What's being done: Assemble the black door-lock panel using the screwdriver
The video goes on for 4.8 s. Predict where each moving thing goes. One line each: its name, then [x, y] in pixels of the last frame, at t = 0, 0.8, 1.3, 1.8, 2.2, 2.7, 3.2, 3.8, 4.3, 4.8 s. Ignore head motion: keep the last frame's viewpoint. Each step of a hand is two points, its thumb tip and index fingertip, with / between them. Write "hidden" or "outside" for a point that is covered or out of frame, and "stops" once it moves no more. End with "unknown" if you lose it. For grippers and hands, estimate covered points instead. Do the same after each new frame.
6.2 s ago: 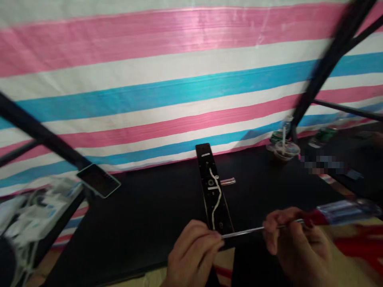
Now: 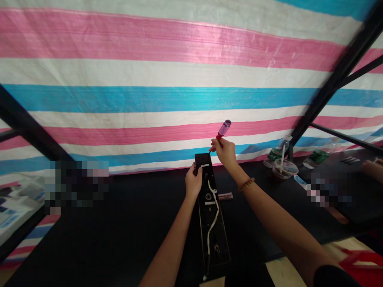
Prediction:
screwdriver with purple and red handle: [219, 138] [213, 136] [215, 134] [214, 136] [216, 136] [268, 194] [288, 252] [263, 250] [275, 270] [271, 266]
left hand: [201, 167]/[200, 161] [200, 166]/[199, 161] [200, 168]/[199, 161] [200, 168]/[201, 162] [200, 168]/[200, 162] [168, 206]/[173, 201] [175, 214]/[178, 213] [191, 232]/[190, 235] [198, 252]/[194, 251] outside
right hand: [213, 139]/[211, 144] [205, 140]/[210, 143] [207, 141]/[211, 139] [207, 141]/[209, 142] [207, 139]/[210, 146] [256, 186]/[250, 188] [267, 242]/[261, 235] [246, 246]/[239, 243] [253, 265]/[245, 260] unknown

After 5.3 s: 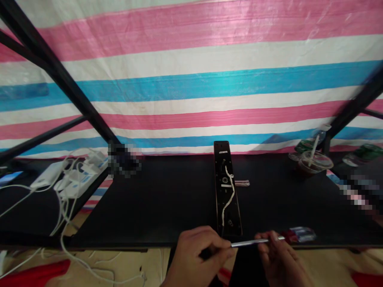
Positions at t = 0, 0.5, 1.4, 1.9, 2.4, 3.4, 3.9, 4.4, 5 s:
screwdriver with purple and red handle: [278, 238] [251, 169] [221, 162] [218, 159] [223, 159] [267, 183] [255, 180] [256, 184] [256, 184]
left hand: [233, 249]/[232, 249] [219, 189]/[215, 182] [220, 191]/[215, 182] [220, 190]/[215, 181] [221, 190]/[215, 181] [219, 184]/[218, 172] [215, 186]/[220, 184] [210, 172]/[215, 179] [213, 170]/[217, 179]
right hand: [268, 234]/[263, 234] [237, 168]/[232, 171] [214, 167]/[212, 166] [215, 165]/[214, 165] [213, 164]/[217, 165] [271, 176]/[260, 180] [254, 180]/[255, 181] [229, 165]/[226, 166] [228, 167]/[226, 165]

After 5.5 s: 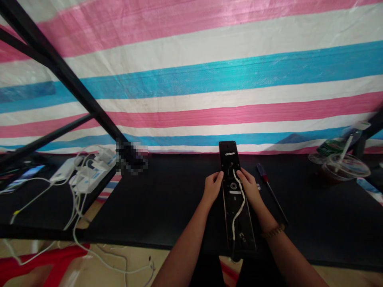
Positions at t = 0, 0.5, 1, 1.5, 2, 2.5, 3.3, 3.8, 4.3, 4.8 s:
black door-lock panel with white cable: [236, 195] [235, 198] [235, 198] [236, 200] [236, 199] [236, 199] [236, 199] [236, 200] [236, 199] [237, 203]
smartphone: [133, 158] [133, 158] [133, 158] [133, 158] [128, 152] [129, 152] [128, 149] [129, 147] [130, 150] [130, 153]
left hand: [222, 172]/[226, 180] [222, 172]/[221, 185] [222, 173]/[221, 177] [190, 161]/[188, 158] [142, 151]/[135, 149] [146, 156]/[120, 158] [145, 156]/[117, 152] [144, 154]/[118, 151] unknown

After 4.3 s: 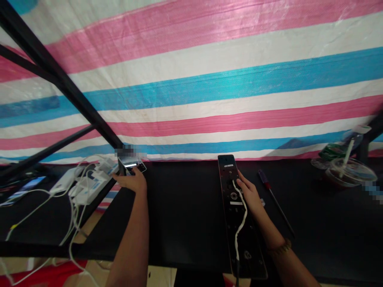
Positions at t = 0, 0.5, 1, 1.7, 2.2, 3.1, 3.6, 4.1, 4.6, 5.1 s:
right hand: [236, 178]/[236, 170] [237, 181]/[237, 170] [239, 181]/[238, 170] [239, 180]/[239, 169] [239, 181]/[239, 169] [239, 181]/[239, 170] [239, 181]/[238, 170] [239, 181]/[239, 170] [245, 179]/[242, 171] [255, 183]/[255, 171]

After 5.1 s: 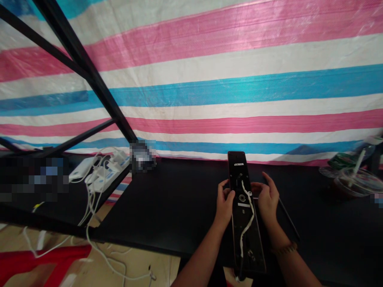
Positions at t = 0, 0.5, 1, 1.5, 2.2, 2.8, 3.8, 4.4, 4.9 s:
right hand: [262, 184]/[262, 173] [262, 184]/[262, 173] [261, 184]/[260, 173] [258, 182]/[254, 175] [249, 180]/[247, 173] stops

